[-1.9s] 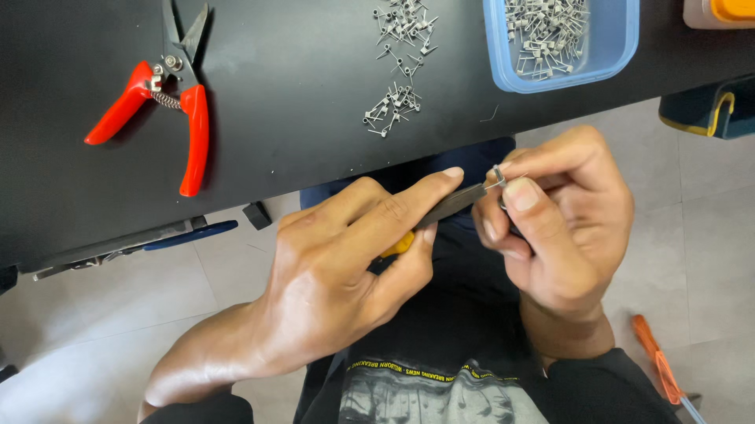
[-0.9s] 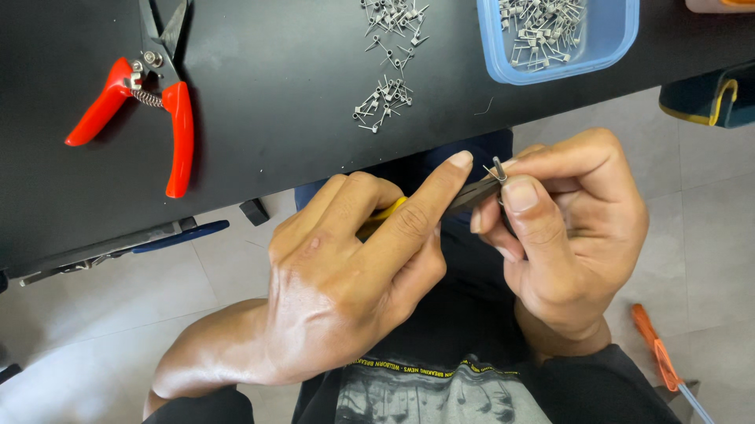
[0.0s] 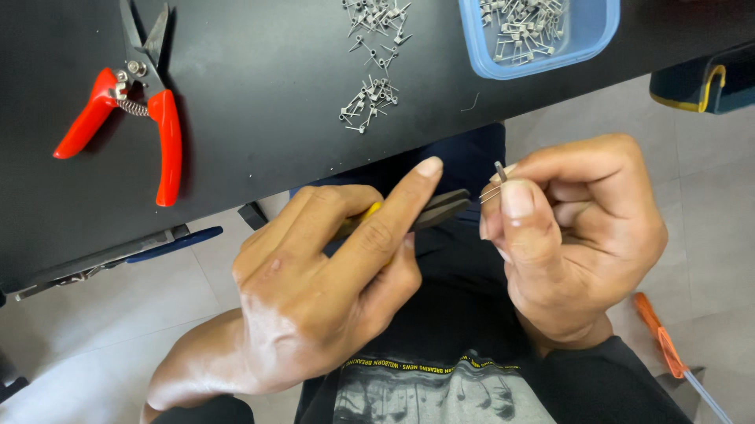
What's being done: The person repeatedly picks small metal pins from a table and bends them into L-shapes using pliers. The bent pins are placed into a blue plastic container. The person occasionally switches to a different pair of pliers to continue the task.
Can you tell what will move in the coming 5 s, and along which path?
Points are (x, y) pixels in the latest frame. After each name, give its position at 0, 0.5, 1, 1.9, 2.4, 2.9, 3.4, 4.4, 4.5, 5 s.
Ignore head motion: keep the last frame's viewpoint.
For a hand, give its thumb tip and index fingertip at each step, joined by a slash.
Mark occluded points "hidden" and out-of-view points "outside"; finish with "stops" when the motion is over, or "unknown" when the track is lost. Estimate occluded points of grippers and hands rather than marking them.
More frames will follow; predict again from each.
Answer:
yellow-handled flat pliers: (383, 219) (333, 133) (335, 122) (316, 161) (325, 215) (391, 198) (400, 226) (399, 211) (399, 214) (393, 213)
black-handled metal rod tool: (506, 188) (522, 100) (421, 143) (422, 185) (429, 199) (496, 179) (497, 173) (502, 205) (503, 209) (504, 182)
small coiled metal pin: hidden hidden hidden (385, 154) (400, 182) (454, 148) (478, 160) (495, 176) (494, 180) (498, 171)
left hand: (380, 205)/(426, 170) (334, 126)/(329, 117) (332, 126)/(329, 114) (366, 158)/(367, 157) (392, 192)/(379, 186) (390, 185)/(419, 132) (400, 204)/(424, 160) (403, 194)/(453, 159) (408, 199)/(452, 166) (393, 193)/(441, 154)
right hand: (515, 176)/(522, 178) (530, 95)/(549, 23) (426, 139)/(407, 113) (418, 168)/(422, 157) (439, 195)/(396, 167) (463, 150)/(477, 137) (492, 162)/(509, 148) (513, 182)/(512, 174) (511, 184)/(512, 181) (515, 160)/(515, 164)

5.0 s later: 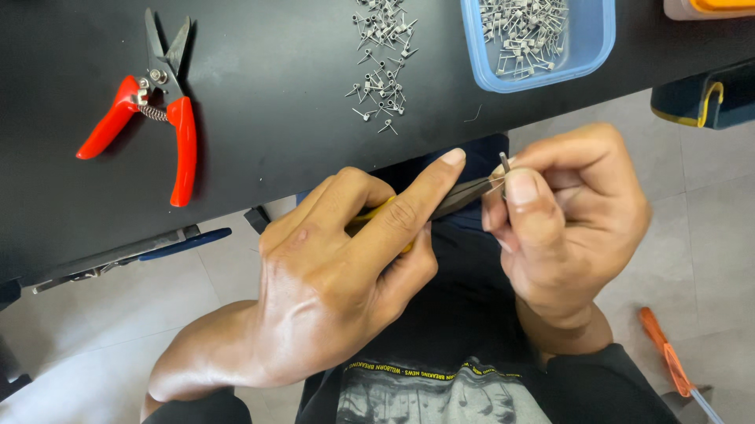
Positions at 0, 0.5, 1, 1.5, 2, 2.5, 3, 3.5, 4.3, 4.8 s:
yellow-handled flat pliers: (401, 216) (376, 211) (377, 143) (343, 127) (342, 124) (326, 158) (382, 193) (402, 218) (395, 210) (414, 222)
black-handled metal rod tool: (508, 188) (525, 168) (457, 146) (448, 146) (435, 147) (419, 165) (485, 175) (500, 186) (496, 193) (509, 210)
small coiled metal pin: (503, 178) (519, 169) hidden hidden hidden hidden hidden hidden hidden hidden
small coiled metal pin: hidden hidden hidden hidden hidden (393, 150) (446, 145) (467, 162) (492, 168) (504, 188)
left hand: (401, 197)/(448, 161) (372, 190)/(401, 149) (399, 127)/(383, 126) (361, 125)/(353, 111) (352, 110)/(345, 108) (375, 152)/(370, 159) (392, 183)/(404, 132) (404, 201)/(423, 158) (399, 198)/(434, 169) (428, 202)/(462, 170)
right hand: (519, 168)/(520, 171) (540, 162)/(541, 174) (463, 146)/(445, 116) (451, 147)/(442, 131) (437, 150)/(428, 134) (421, 167)/(402, 137) (453, 148)/(464, 137) (478, 168)/(486, 149) (512, 180)/(512, 168) (520, 186)/(514, 188)

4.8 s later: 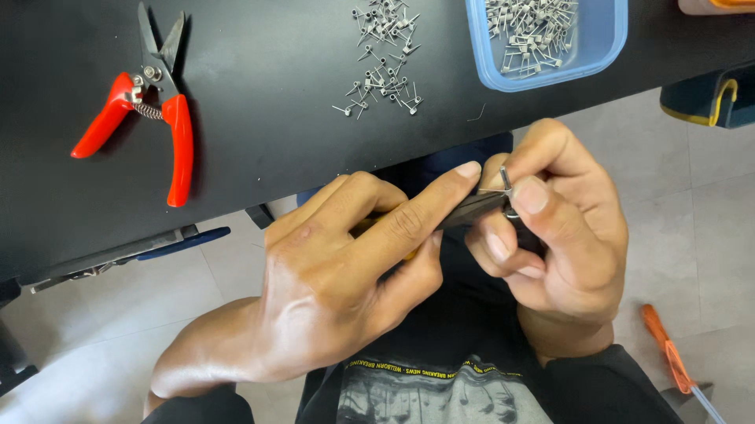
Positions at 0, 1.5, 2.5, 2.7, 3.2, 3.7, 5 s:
yellow-handled flat pliers: (413, 226) (320, 137) (390, 203) (392, 211) (399, 232) (396, 225) (405, 227)
black-handled metal rod tool: (512, 214) (428, 149) (463, 163) (466, 164) (486, 207) (502, 195) (511, 181)
small coiled metal pin: hidden hidden (455, 153) (457, 156) (478, 182) (501, 166) (503, 181)
left hand: (427, 205)/(462, 173) (340, 118)/(332, 121) (392, 189)/(414, 143) (389, 196)/(411, 147) (404, 218)/(421, 174) (403, 211)/(422, 167) (414, 205)/(448, 168)
right hand: (524, 190)/(517, 191) (436, 152)/(417, 118) (473, 156)/(465, 142) (469, 166)/(474, 148) (492, 184)/(495, 182) (520, 182)/(503, 162) (511, 188)/(533, 177)

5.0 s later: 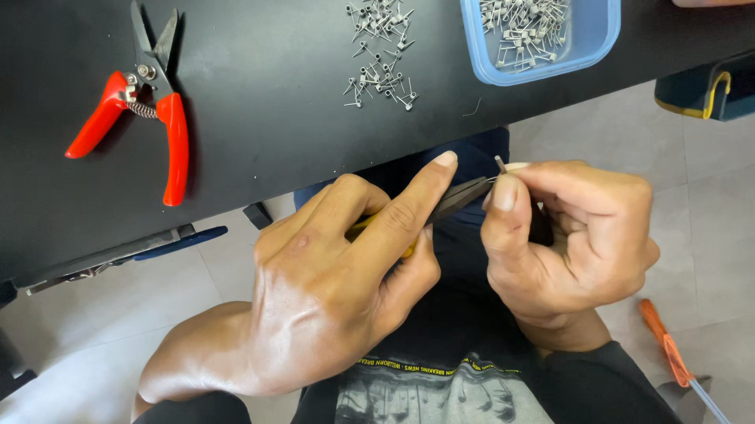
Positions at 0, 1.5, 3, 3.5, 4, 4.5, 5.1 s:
yellow-handled flat pliers: (401, 224) hidden (284, 244) (172, 164) (305, 133) (289, 114) (316, 173)
red-handled snips: (144, 100) (543, 249) (304, 202) (168, 112) (142, 105) stops
black-handled metal rod tool: (507, 177) (600, 219) (553, 200) (565, 170) (486, 153) (403, 138) (475, 156)
small coiled metal pin: (499, 177) (657, 179) hidden hidden hidden hidden hidden
left hand: (410, 202)/(444, 164) (548, 288)/(533, 197) (330, 233)/(298, 159) (226, 125)/(158, 92) (306, 135)/(328, 87) (304, 99)/(301, 88) (346, 169)/(342, 147)
right hand: (507, 184)/(529, 173) (659, 194)/(624, 205) (610, 165)/(573, 186) (580, 131)/(591, 85) (489, 152)/(474, 123) (405, 140)/(381, 115) (430, 122)/(428, 108)

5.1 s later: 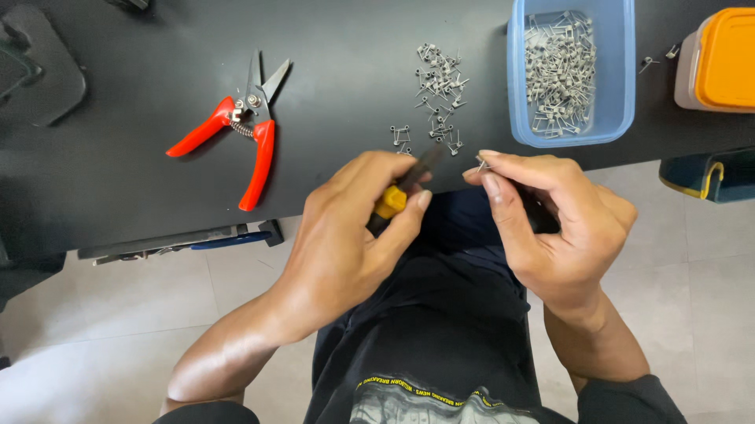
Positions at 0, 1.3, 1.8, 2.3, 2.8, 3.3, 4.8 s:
yellow-handled flat pliers: (395, 196) (458, 235) (455, 229) (455, 242) (461, 242) (369, 152) (446, 229)
black-handled metal rod tool: (525, 200) (536, 213) (542, 228) (550, 234) (553, 212) (574, 163) (539, 215)
small coiled metal pin: (484, 166) (531, 195) (539, 204) (544, 212) (547, 207) hidden hidden
left hand: (422, 196)/(419, 178) (470, 231)/(490, 184) (473, 224)/(507, 188) (460, 230)/(500, 204) (466, 226)/(504, 193) (374, 148)/(386, 126) (449, 223)/(472, 179)
right hand: (492, 170)/(491, 158) (541, 215)/(534, 196) (557, 213)/(551, 208) (558, 203)/(540, 215) (560, 208)/(567, 210) (584, 162)/(584, 128) (517, 191)/(527, 181)

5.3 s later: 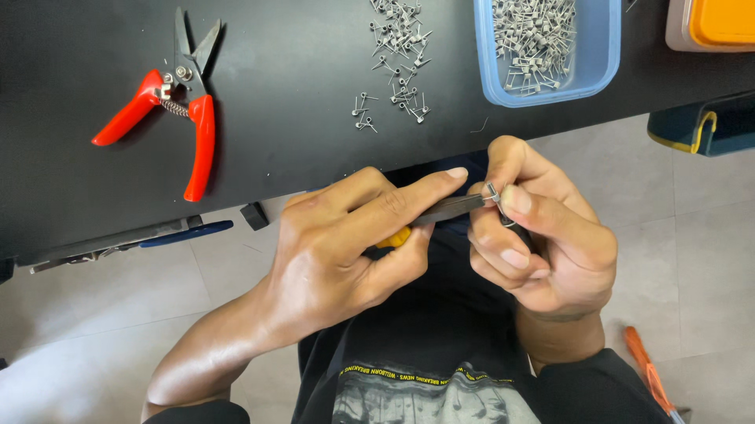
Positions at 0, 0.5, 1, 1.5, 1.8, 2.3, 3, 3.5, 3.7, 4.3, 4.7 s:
yellow-handled flat pliers: (405, 226) (401, 215) (414, 223) (410, 215) (415, 218) (347, 138) (337, 166) (385, 188) (396, 202) (398, 221) (399, 215)
black-handled metal rod tool: (508, 223) (507, 198) (512, 211) (516, 173) (525, 177) (518, 125) (436, 155) (484, 173) (496, 185) (502, 210) (508, 195)
small coiled metal pin: (493, 197) (504, 173) (507, 189) (509, 173) (517, 178) hidden hidden hidden hidden hidden hidden
small coiled metal pin: hidden hidden hidden hidden hidden hidden (418, 146) (441, 138) (459, 147) (490, 184) (504, 171)
small coiled metal pin: hidden hidden hidden hidden hidden hidden (376, 138) (320, 42) stops
left hand: (422, 214)/(450, 176) (405, 206)/(439, 173) (427, 206)/(463, 174) (405, 197)/(454, 160) (412, 200)/(456, 163) (366, 126)/(345, 126) (374, 148)/(368, 145) (394, 185)/(407, 133) (404, 193)/(418, 144) (419, 210)/(438, 169) (405, 205)/(435, 171)
right hand: (507, 195)/(503, 201) (525, 187)/(521, 174) (522, 186)/(517, 189) (527, 163)/(528, 168) (532, 175)/(536, 177) (522, 129)/(520, 84) (425, 152)/(424, 137) (452, 147)/(459, 137) (471, 159)/(481, 143) (503, 180)/(498, 186) (525, 185)/(525, 172)

